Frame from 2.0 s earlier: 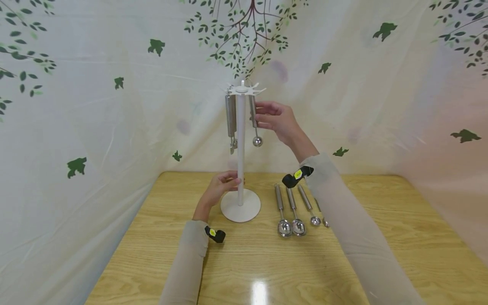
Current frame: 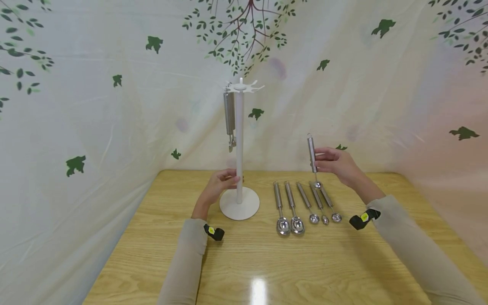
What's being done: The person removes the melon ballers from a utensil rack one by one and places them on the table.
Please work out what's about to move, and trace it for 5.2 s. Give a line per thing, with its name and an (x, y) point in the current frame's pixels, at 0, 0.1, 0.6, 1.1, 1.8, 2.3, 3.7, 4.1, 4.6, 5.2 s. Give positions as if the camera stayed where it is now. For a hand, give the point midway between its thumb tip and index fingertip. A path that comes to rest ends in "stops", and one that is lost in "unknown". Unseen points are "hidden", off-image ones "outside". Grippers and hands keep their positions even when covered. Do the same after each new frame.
steel melon baller with round scoop: (313, 161) (317, 163) (335, 173) (341, 185) (339, 197) (338, 199) stops
right hand: (314, 157) (319, 159) (336, 169) (342, 182) (339, 192) (337, 193) (339, 195) (339, 196) (338, 196) (335, 187)

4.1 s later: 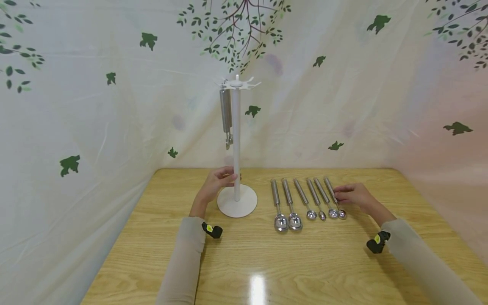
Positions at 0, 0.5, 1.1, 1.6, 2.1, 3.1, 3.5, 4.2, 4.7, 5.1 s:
right hand: (336, 193) (335, 192) (332, 183) (312, 169) (286, 153) (240, 122) (235, 120) (227, 119) stops

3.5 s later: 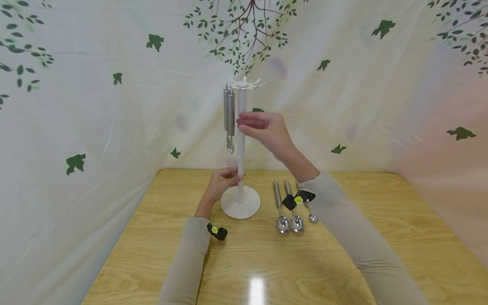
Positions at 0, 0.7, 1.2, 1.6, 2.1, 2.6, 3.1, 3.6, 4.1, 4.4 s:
steel melon baller with oval scoop: (231, 122) (228, 123) (229, 126) (230, 127) (232, 127) (232, 127) (230, 126) (226, 125) (234, 139) (248, 143)
right hand: (240, 122) (231, 120) (233, 118) (233, 118) (234, 119) (234, 118) (231, 116) (228, 117) (235, 129) (249, 133)

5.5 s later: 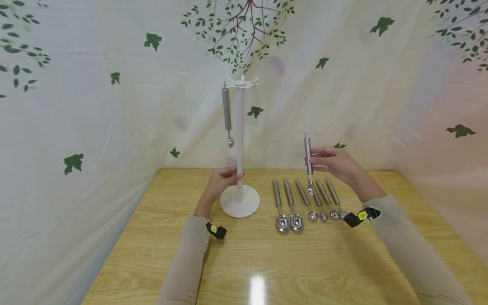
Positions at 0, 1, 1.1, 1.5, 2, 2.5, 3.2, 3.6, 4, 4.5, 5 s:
steel melon baller with oval scoop: (309, 165) (345, 183) (345, 186) (346, 192) (345, 195) (343, 196) (344, 197) (347, 199) (344, 198) stops
right hand: (309, 156) (345, 177) (346, 179) (345, 185) (342, 188) (342, 189) (342, 190) (343, 192) (342, 192) (342, 186) (330, 174)

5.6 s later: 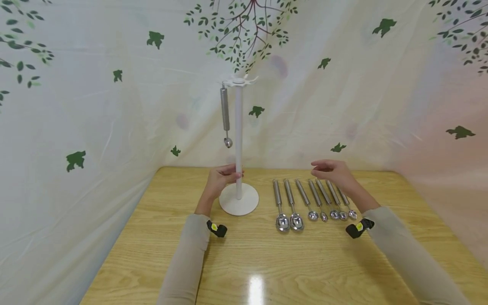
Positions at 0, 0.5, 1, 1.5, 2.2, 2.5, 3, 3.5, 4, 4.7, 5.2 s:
right hand: (312, 168) (291, 162) (268, 149) (242, 125) (227, 116) (225, 118) (223, 119) (224, 120) (225, 117) (222, 115) (225, 120)

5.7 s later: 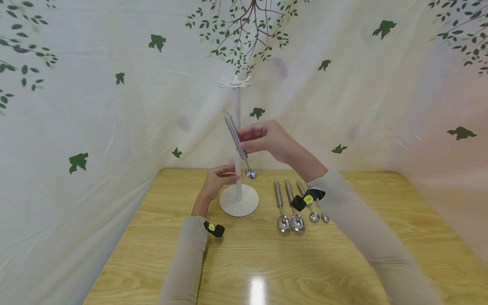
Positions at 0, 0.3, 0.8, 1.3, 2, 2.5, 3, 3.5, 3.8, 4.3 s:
steel melon baller with round scoop: (239, 145) (255, 157) (293, 172) (325, 174) (353, 182) (357, 187) (356, 191) (356, 192) (356, 194) (355, 197)
right hand: (240, 141) (256, 154) (293, 169) (325, 170) (353, 177) (359, 183) (357, 186) (355, 186) (355, 188) (354, 190)

